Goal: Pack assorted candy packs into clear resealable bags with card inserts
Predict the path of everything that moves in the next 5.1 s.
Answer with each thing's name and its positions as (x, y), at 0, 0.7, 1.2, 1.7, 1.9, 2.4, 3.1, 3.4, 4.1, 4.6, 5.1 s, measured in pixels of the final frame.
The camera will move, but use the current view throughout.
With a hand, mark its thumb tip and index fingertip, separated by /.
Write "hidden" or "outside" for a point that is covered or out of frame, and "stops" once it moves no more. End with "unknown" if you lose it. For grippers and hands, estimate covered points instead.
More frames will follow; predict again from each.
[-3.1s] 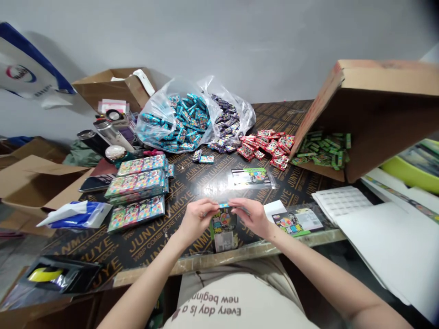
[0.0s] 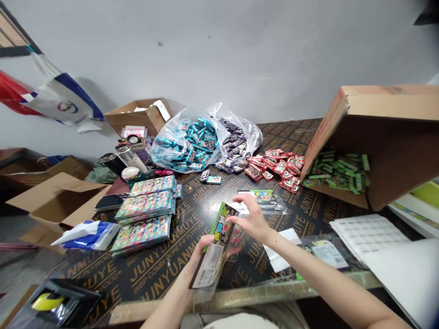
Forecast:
clear bag with printed card insert: (215, 249) (220, 261) (207, 260) (216, 268) (223, 266) (221, 262) (218, 258) (221, 250) (230, 246) (232, 259) (234, 264)
left hand: (215, 237)/(232, 228) (222, 246)/(231, 231) (210, 253)/(223, 234) (217, 256)/(226, 239) (222, 255)/(228, 249) (223, 251)/(224, 261) (216, 247)/(219, 241) (218, 241)/(220, 243) (225, 233)/(225, 224) (224, 235)/(225, 226) (227, 239)/(227, 240)
right hand: (228, 219)/(233, 202) (230, 245)/(221, 216) (225, 218)/(229, 205) (224, 241)/(216, 218) (221, 231)/(214, 221) (218, 239)/(226, 231) (225, 229)/(225, 207) (224, 225)/(221, 220) (238, 215)/(231, 212) (237, 230)/(236, 226) (239, 235)/(237, 234)

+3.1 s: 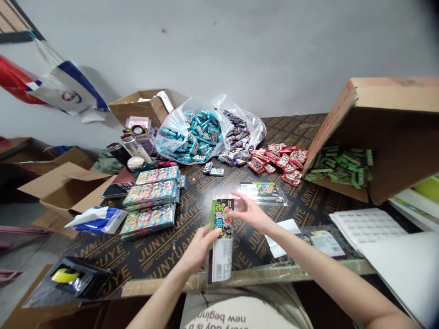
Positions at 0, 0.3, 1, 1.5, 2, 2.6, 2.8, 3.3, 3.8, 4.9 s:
clear bag with printed card insert: (222, 240) (224, 233) (233, 230) (235, 242) (237, 245) (233, 240) (214, 216) (204, 237) (195, 228) (207, 234)
blue candy pack: (217, 171) (217, 171) (217, 171) (217, 171) (217, 171) (217, 171) (217, 171) (214, 185) (223, 195) hidden
left hand: (220, 230)/(222, 225) (222, 225)/(224, 227) (228, 218)/(228, 210) (228, 219)/(229, 212) (231, 223)/(231, 224) (222, 217)/(225, 216) (192, 210)/(190, 209) (223, 258)/(227, 219) (213, 225)/(200, 200) (226, 245)/(223, 212)
right hand: (228, 214)/(229, 194) (228, 210)/(225, 206) (241, 202)/(234, 199) (240, 215)/(239, 212) (242, 219)/(240, 219) (238, 227)/(241, 207) (220, 195)/(220, 184) (223, 185)/(215, 181) (224, 205)/(224, 183) (203, 173)/(206, 158)

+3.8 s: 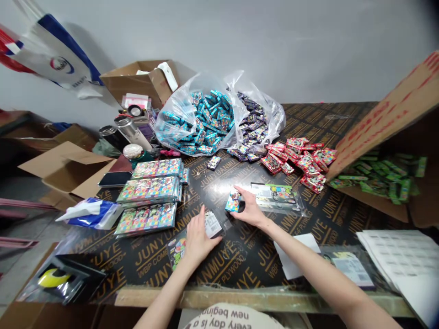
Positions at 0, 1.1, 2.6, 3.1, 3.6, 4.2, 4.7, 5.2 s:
clear bag with printed card insert: (198, 239) (211, 245) (225, 239) (227, 250) (229, 256) (228, 246) (240, 246) (248, 242)
purple candy pack: (213, 163) (212, 162) (251, 234) hidden hidden hidden hidden hidden
red candy pack: hidden hidden (280, 164) (279, 162) (254, 232) (265, 242) (282, 247) hidden
left hand: (218, 236)/(205, 206) (232, 258)/(230, 219) (233, 249)/(231, 213) (242, 267)/(245, 228) (252, 232)/(247, 221) (236, 257)/(234, 218) (239, 255)/(238, 220) (252, 251)/(240, 214)
right hand: (232, 213)/(235, 187) (209, 170)/(214, 152) (253, 257)/(251, 211) (276, 167)/(284, 157) (268, 227)/(254, 218) (267, 257)/(258, 228) (274, 265)/(268, 224) (284, 233)/(284, 209)

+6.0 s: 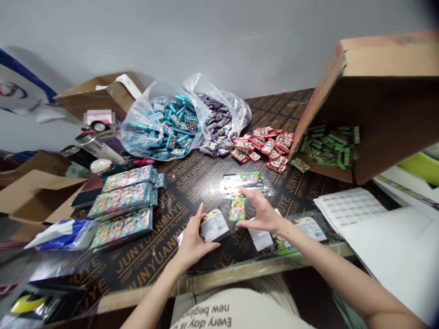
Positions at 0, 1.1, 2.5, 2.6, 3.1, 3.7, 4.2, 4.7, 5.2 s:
clear bag with printed card insert: (203, 229) (200, 258) (211, 284) (214, 283) (212, 271) (189, 257) stops
green candy pack: (237, 207) (202, 217) hidden hidden hidden hidden hidden hidden hidden
white sticker backing sheet: (263, 234) (263, 234) (263, 234) (263, 234) (263, 234) (237, 231) (226, 220) (234, 252) (232, 247)
left hand: (216, 242)/(200, 204) (198, 229)/(203, 217) (208, 238)/(209, 237) (210, 242)/(212, 238) (207, 229)/(206, 229) (234, 227)/(238, 219) (225, 220)/(222, 215) (228, 235)/(226, 238) (233, 243)/(230, 242)
right hand: (242, 224)/(240, 191) (210, 207)/(220, 192) (228, 231)/(224, 229) (228, 228)/(225, 227) (239, 223)/(234, 209) (254, 224)/(253, 227) (229, 234)/(237, 213) (239, 235)/(240, 228) (242, 236)/(244, 233)

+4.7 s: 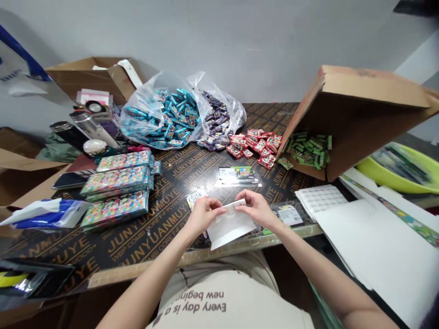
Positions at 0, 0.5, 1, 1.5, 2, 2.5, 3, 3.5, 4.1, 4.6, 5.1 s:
clear bag with printed card insert: (202, 210) (202, 210) (202, 210) (202, 210) (202, 210) (202, 210) (208, 210) (204, 212) (177, 229) (186, 227) (192, 207)
white sticker backing sheet: (230, 224) (229, 220) (222, 236) (226, 240) (230, 217) (238, 206) (231, 218) stops
flat clear bag with printed card: (281, 218) (281, 218) (281, 218) (281, 218) (275, 218) (284, 211) (261, 213) stops
left hand: (226, 209)/(223, 213) (230, 215)/(226, 217) (228, 217)/(224, 218) (231, 218)/(225, 224) (229, 204)/(227, 208) (234, 198)/(235, 194) (202, 196)/(197, 187) (199, 194)/(199, 190) (199, 204)/(201, 200) (203, 204)/(201, 197) (183, 212)/(171, 200)
right hand: (235, 209)/(236, 204) (238, 210)/(239, 209) (236, 214)/(233, 189) (235, 214)/(223, 203) (266, 196)/(266, 181) (284, 183)/(290, 170) (249, 187)/(249, 175) (221, 181)/(226, 159) (200, 199)/(202, 169) (209, 189)/(215, 167) (213, 200)/(221, 168)

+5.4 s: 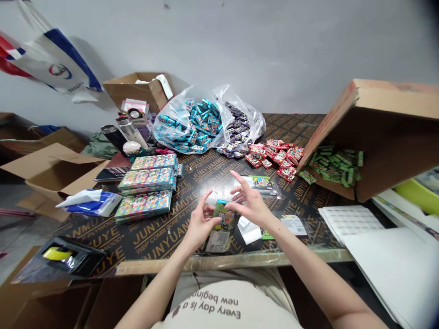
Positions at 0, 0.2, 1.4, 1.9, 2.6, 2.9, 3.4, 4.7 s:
clear bag with printed card insert: (221, 226) (224, 228) (221, 230) (221, 229) (138, 203) stops
clear bag with printed card insert: (260, 185) (260, 185) (260, 185) (260, 185) (253, 184) (252, 186) (218, 218) (212, 217)
left hand: (223, 218)/(213, 191) (223, 218)/(217, 196) (222, 212)/(223, 208) (227, 216)/(222, 205) (161, 210)/(161, 196) (191, 198)/(195, 199) (215, 205)/(232, 207) (210, 208)/(212, 210)
right hand: (227, 207)/(231, 174) (235, 201)/(237, 182) (222, 203)/(225, 205) (228, 203)/(232, 191) (257, 193)/(249, 177) (258, 190)/(250, 186) (236, 206)/(233, 190) (222, 220)/(216, 211)

